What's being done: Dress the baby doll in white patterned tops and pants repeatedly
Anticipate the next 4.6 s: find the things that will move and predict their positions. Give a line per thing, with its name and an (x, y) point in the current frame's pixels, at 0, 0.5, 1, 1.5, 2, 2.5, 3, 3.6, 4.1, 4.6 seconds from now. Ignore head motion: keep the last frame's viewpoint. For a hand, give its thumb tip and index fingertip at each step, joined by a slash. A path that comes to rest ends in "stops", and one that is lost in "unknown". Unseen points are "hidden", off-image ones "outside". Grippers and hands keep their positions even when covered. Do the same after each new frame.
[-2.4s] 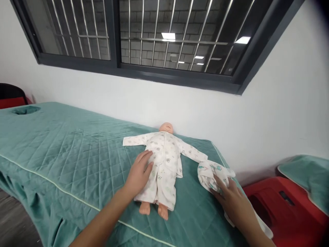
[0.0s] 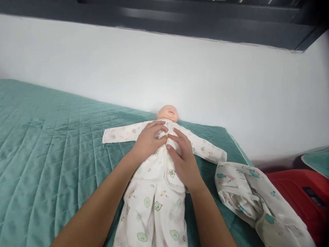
white patterned baby top: (163, 154) (163, 155) (164, 155) (163, 156) (163, 157) (184, 149) (184, 140) (187, 136) (189, 161) (193, 152)
left hand: (166, 136)/(169, 133) (166, 137)/(170, 137) (164, 150)/(168, 149) (167, 153)/(166, 153) (168, 153)/(175, 148) (153, 127)/(153, 130) (151, 127)/(149, 128) (141, 125)/(143, 119) (140, 127)/(146, 123) (129, 127)/(131, 124)
right hand: (169, 145)/(167, 136) (169, 148)/(172, 136) (170, 151)/(173, 136) (169, 151)/(172, 135) (168, 147)/(173, 143) (192, 140)/(194, 144) (182, 141)/(183, 136) (187, 142)/(189, 134) (186, 130)/(181, 127) (198, 129)/(190, 126)

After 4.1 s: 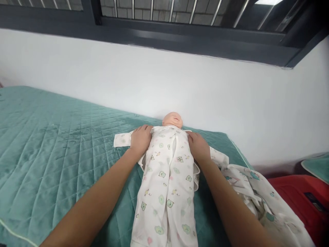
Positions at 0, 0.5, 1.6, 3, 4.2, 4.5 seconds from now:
baby doll: (170, 152) (170, 152) (167, 153) (171, 152) (171, 145) (166, 146)
white patterned baby top: (194, 165) (198, 156) (141, 151) (144, 152) (200, 165) (195, 160)
left hand: (148, 132)/(153, 128) (138, 133)/(139, 129) (138, 131)/(138, 131) (138, 136)/(139, 129) (197, 148)/(196, 144) (191, 144)/(191, 141)
right hand: (190, 136)/(185, 132) (202, 135)/(194, 132) (140, 136)/(140, 134) (165, 126)/(161, 123) (203, 143)/(199, 143) (207, 143)/(203, 144)

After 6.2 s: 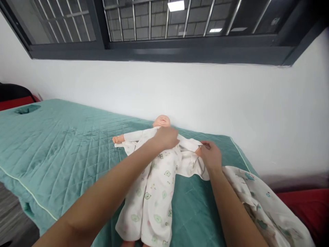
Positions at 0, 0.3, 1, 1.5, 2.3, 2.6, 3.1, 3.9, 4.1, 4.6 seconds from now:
white patterned baby top: (188, 163) (178, 156) (171, 158) (183, 167) stops
white patterned baby pants: (152, 189) (150, 178) (149, 181) (148, 188) (147, 189) (148, 189) (148, 189) (148, 191) stops
left hand: (179, 141)/(176, 138) (162, 131)/(162, 128) (157, 135)/(160, 133) (148, 145)/(151, 147) (149, 143)/(150, 137) (151, 143)/(152, 138) (154, 148)/(154, 140) (154, 149)/(150, 148) (152, 148)/(146, 149) (152, 149)/(143, 155)
right hand: (202, 147)/(201, 143) (196, 143)/(193, 141) (186, 144)/(190, 142) (187, 144)/(191, 142) (155, 158)/(164, 140) (154, 158)/(163, 139) (153, 157)/(162, 138) (150, 156)/(160, 151) (152, 155)/(160, 154) (157, 154)/(161, 159)

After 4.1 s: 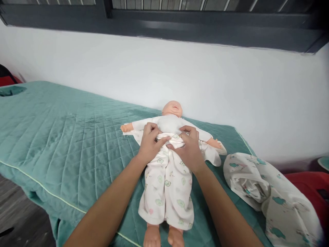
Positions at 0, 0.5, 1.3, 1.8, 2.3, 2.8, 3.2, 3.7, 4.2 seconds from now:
white patterned baby pants: (168, 178) (167, 180) (168, 182) (168, 186) (168, 187) (168, 186) (168, 184) (170, 172) (170, 177)
left hand: (169, 136)/(162, 137) (170, 137)/(159, 143) (161, 152)/(152, 160) (163, 152)/(157, 155) (162, 151)/(157, 155) (162, 151)/(156, 154) (161, 153)/(158, 151) (162, 145)/(161, 138) (162, 157)/(157, 155)
right hand: (169, 143)/(177, 142) (173, 142)/(178, 147) (179, 144)/(179, 146) (184, 154)/(183, 155) (181, 164)/(186, 165) (182, 162)/(188, 164) (182, 165)/(184, 159) (180, 164)/(183, 146) (178, 163)/(183, 148)

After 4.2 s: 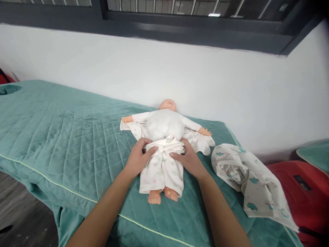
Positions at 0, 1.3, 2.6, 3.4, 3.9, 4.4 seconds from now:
white patterned baby pants: (163, 165) (164, 172) (153, 216) hidden hidden hidden
left hand: (156, 147)/(152, 146) (152, 173)/(149, 167) (138, 215)/(147, 190) unknown
right hand: (171, 152)/(176, 140) (176, 166)/(178, 167) (175, 224)/(168, 203) unknown

